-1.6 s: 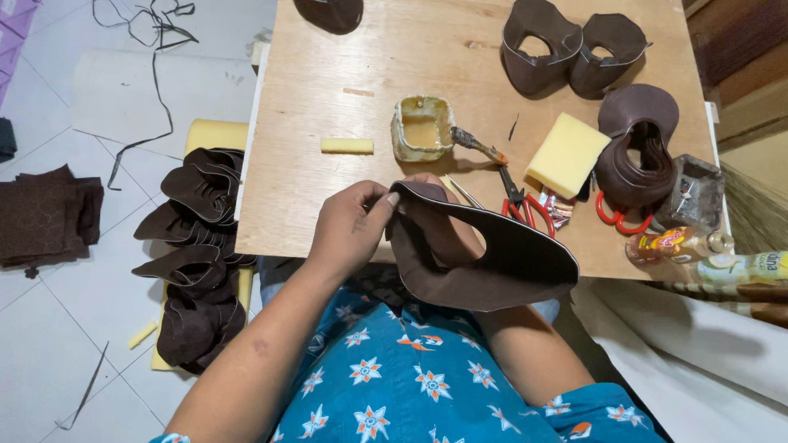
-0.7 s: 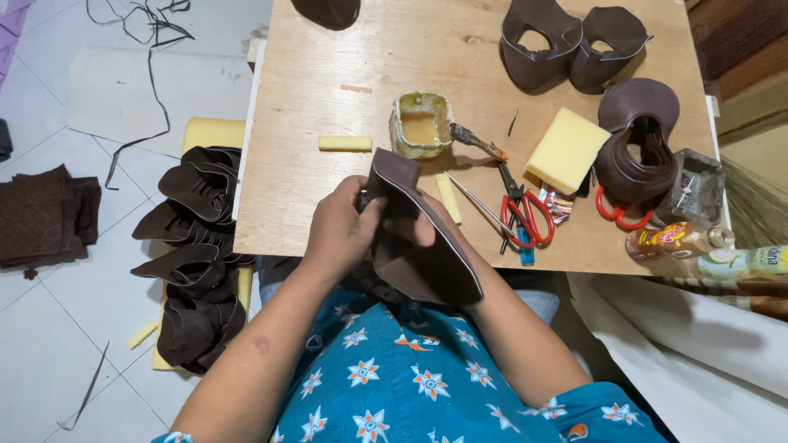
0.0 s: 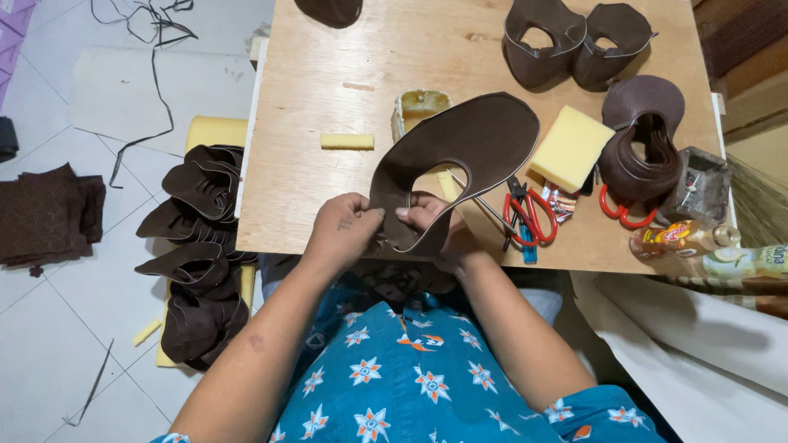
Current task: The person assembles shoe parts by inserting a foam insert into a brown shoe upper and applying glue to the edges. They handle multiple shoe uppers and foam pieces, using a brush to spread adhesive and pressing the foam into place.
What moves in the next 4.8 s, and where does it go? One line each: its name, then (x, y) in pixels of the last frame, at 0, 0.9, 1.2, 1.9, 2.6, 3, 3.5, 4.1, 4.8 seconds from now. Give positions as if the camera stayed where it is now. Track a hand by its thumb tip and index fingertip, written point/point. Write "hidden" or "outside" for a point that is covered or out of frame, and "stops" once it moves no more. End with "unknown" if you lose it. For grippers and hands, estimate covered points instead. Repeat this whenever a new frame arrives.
brown leather shoe upper: (446, 170) (322, 122) (320, 133) (295, 163) (297, 178) (299, 201) (303, 192) (304, 194) (311, 189)
thin metal glue applicator stick: (490, 210) (490, 210) (490, 210) (490, 210) (490, 210) (490, 210) (490, 210) (490, 210) (452, 168)
left hand: (381, 211)/(378, 217) (325, 181)/(319, 174) (332, 192)/(318, 174) (304, 189)/(297, 175) (332, 210)/(341, 212) (321, 203)/(330, 212) (339, 209)/(348, 223) (339, 211)/(348, 207) (357, 220)/(360, 229)
right hand: (402, 214)/(393, 216) (432, 174)/(434, 169) (381, 191)/(402, 155) (357, 201)/(355, 189) (359, 215)/(352, 215) (363, 208)/(355, 205) (369, 215)/(368, 207) (389, 208)/(389, 198) (453, 193)/(461, 174)

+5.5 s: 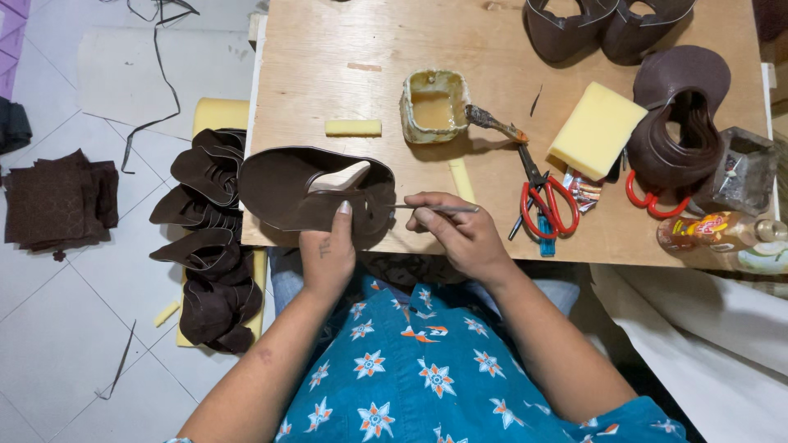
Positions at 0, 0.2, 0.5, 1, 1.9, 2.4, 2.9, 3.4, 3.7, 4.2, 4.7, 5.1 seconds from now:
brown leather shoe upper: (318, 194) (317, 194) (318, 192) (315, 188) (329, 178) (320, 178) (329, 170) (342, 161) (348, 160) stops
thin metal glue applicator stick: (431, 208) (421, 205) (406, 203) (408, 187) (453, 95) (496, 130) (424, 180) (419, 187) (415, 187) (412, 192) (404, 206) (406, 208)
left hand: (345, 204)/(352, 204) (346, 205)/(353, 209) (350, 206)/(357, 220) (350, 206)/(357, 221) (360, 213)/(364, 194) (361, 204)/(366, 203) (370, 211)/(364, 197) (370, 210)/(370, 198) (370, 212)/(373, 205) (371, 215)/(375, 214) stops
right hand: (422, 215)/(408, 202) (413, 213)/(403, 204) (396, 212)/(392, 199) (399, 195)/(399, 187) (446, 97)/(451, 94) (480, 128)/(472, 131) (414, 186)/(413, 190) (407, 193)/(408, 190) (400, 193)/(402, 192) (399, 197)/(401, 197) (397, 210)/(397, 200) (398, 213)/(397, 205)

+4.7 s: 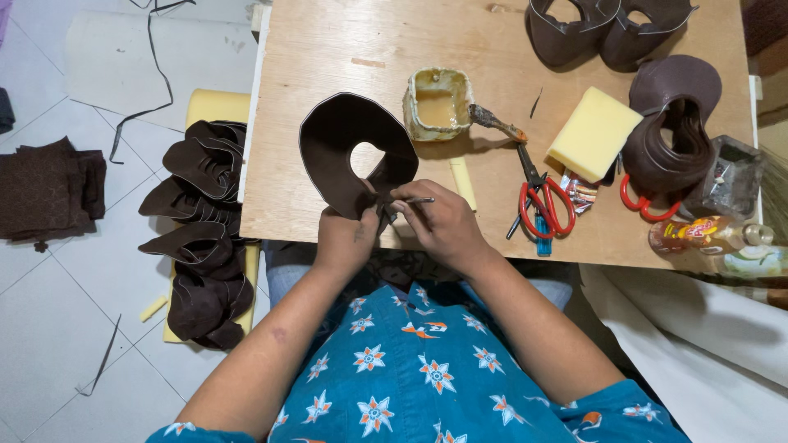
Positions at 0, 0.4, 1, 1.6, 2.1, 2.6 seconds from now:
brown leather shoe upper: (356, 156) (352, 157) (365, 146) (363, 144) (329, 159) (324, 149)
thin metal glue applicator stick: (406, 202) (408, 203) (398, 186) (400, 183) (478, 176) (465, 186)
left hand: (371, 210)/(376, 210) (371, 208)/(375, 208) (377, 203)/(374, 206) (375, 202)/(373, 194) (355, 192)/(352, 177) (342, 182)/(367, 202)
right hand: (398, 206)/(398, 197) (399, 209)/(398, 201) (388, 192)/(393, 184) (394, 188)/(395, 177) (466, 175)/(489, 156) (454, 172)/(478, 166)

